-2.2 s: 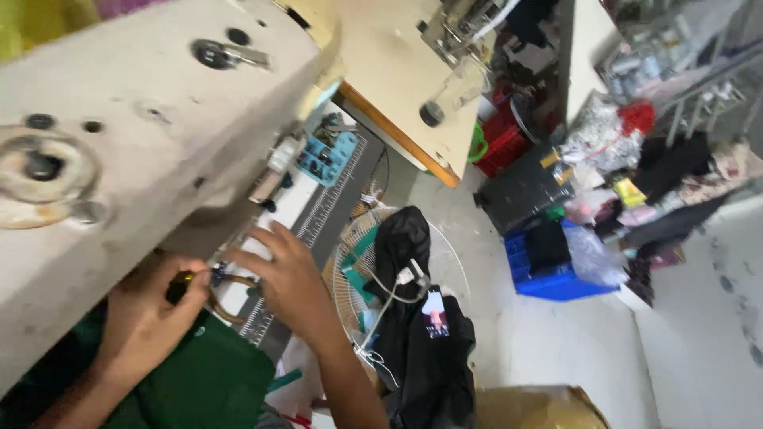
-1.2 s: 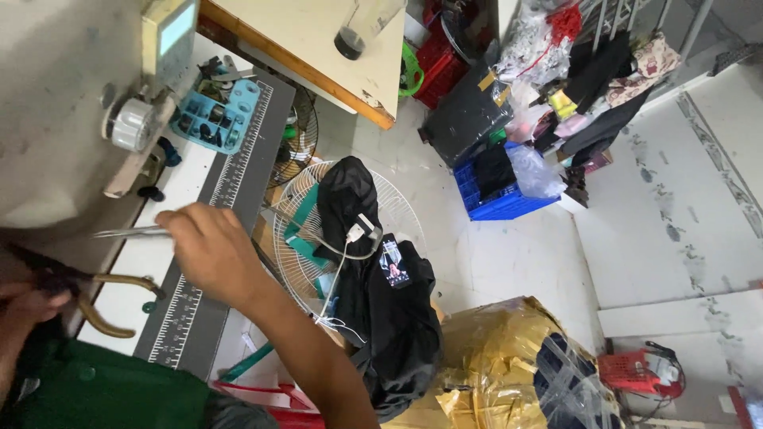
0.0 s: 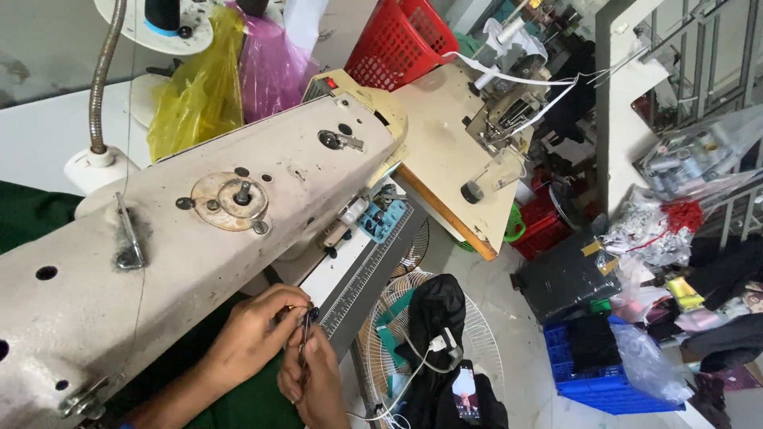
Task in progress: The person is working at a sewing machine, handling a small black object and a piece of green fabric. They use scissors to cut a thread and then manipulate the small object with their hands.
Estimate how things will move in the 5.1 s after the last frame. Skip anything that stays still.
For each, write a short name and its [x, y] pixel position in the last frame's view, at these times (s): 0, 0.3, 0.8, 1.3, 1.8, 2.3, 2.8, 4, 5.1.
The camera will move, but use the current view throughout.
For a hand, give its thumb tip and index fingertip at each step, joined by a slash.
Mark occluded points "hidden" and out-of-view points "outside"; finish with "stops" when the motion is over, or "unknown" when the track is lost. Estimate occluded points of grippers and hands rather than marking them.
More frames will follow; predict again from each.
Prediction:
metal thread snips: [304, 337] [301, 337] [309, 337] [309, 339] [305, 328] [299, 322] [305, 327] [353, 291] [363, 364]
small black button: [312, 313] [312, 304] [318, 311] [320, 314] [310, 306] [305, 293] [315, 295] [336, 288] [332, 295]
left hand: [298, 312]/[305, 308] [296, 307]/[302, 303] [304, 312]/[309, 311] [305, 314]/[312, 316] [293, 305]/[299, 308] [292, 295]/[294, 312] [293, 302]/[306, 291] [282, 290]/[287, 267] [333, 358]/[339, 357]
right hand: [310, 333]/[291, 345] [307, 336]/[289, 348] [315, 333]/[296, 343] [314, 335]/[296, 345] [307, 319]/[296, 337] [309, 308]/[289, 321] [319, 313]/[290, 326] [345, 286]/[351, 301] [344, 352]/[345, 356]

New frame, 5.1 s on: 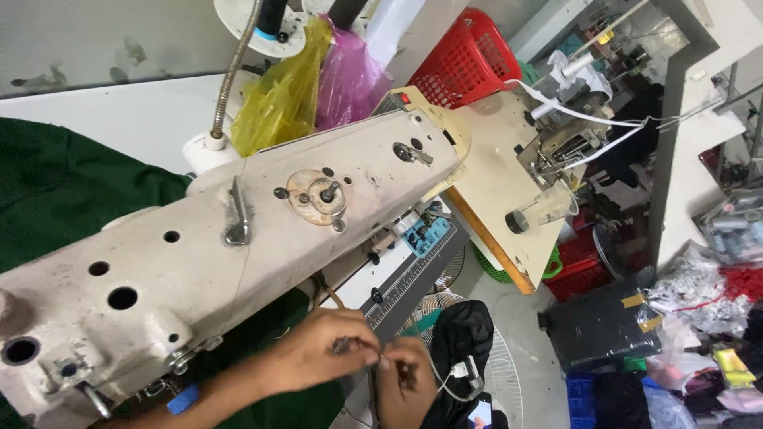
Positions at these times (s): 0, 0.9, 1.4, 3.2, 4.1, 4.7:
metal thread snips: [402, 369] [399, 423] [399, 425] hidden outside outside
left hand: [372, 358]/[377, 358] [399, 402]/[403, 401] [398, 411]/[404, 410] [392, 412]/[400, 411] [397, 408]/[384, 422] [396, 405]/[395, 417]
right hand: [383, 354]/[382, 358] outside/[418, 400] [378, 427]/outside unknown

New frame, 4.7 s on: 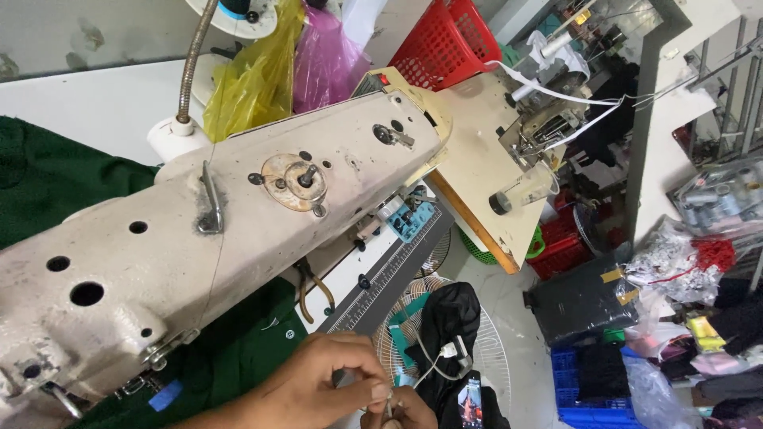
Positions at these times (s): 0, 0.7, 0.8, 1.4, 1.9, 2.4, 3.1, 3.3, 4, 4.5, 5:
metal thread snips: [389, 411] [387, 411] [387, 413] [392, 288] [368, 218] [369, 223] [361, 226] [359, 223] [362, 217] [375, 186] [358, 211]
left hand: [386, 387]/[385, 398] [385, 388]/[390, 394] [383, 388]/[387, 388] [328, 323]/[337, 318] [303, 345]/[314, 330] [306, 342]/[315, 331] [308, 342]/[316, 330] [307, 342]/[314, 334] [307, 341]/[317, 330] [302, 342]/[312, 332] [304, 333]/[313, 319]
right hand: [383, 411]/[375, 413] [374, 400]/[369, 415] [378, 403]/[383, 400] [377, 275]/[378, 270] [348, 212]/[362, 198] [354, 210]/[364, 200] [353, 209]/[367, 200] [357, 206]/[369, 201] [356, 196]/[364, 187] [360, 187]/[369, 177] [362, 214]/[369, 203]

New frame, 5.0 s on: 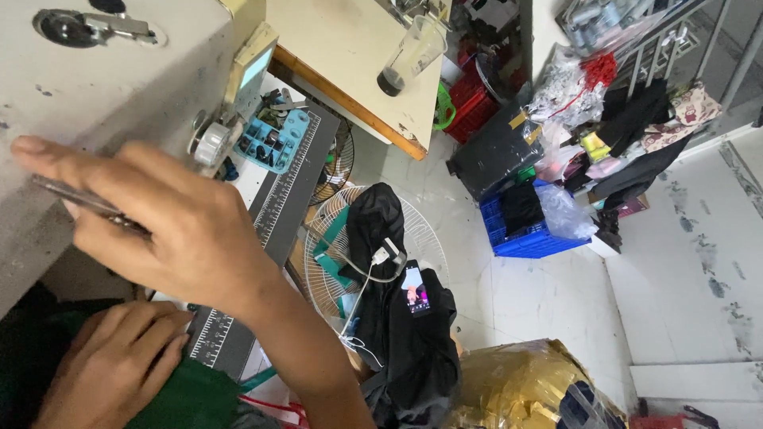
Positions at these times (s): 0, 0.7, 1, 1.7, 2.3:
metal thread snips: [93, 204] [84, 199] [192, 274] [274, 269] [226, 314]
small black button: hidden hidden hidden [233, 250] [187, 309]
left hand: [179, 344]/[185, 322] [179, 345]/[185, 318] [124, 320]/[144, 294] [137, 326]/[154, 320] [167, 331]/[179, 296]
right hand: [118, 201]/[101, 187] [128, 209]/[107, 194] [174, 252]/[156, 239] [258, 267]/[254, 245] [196, 312]/[189, 293]

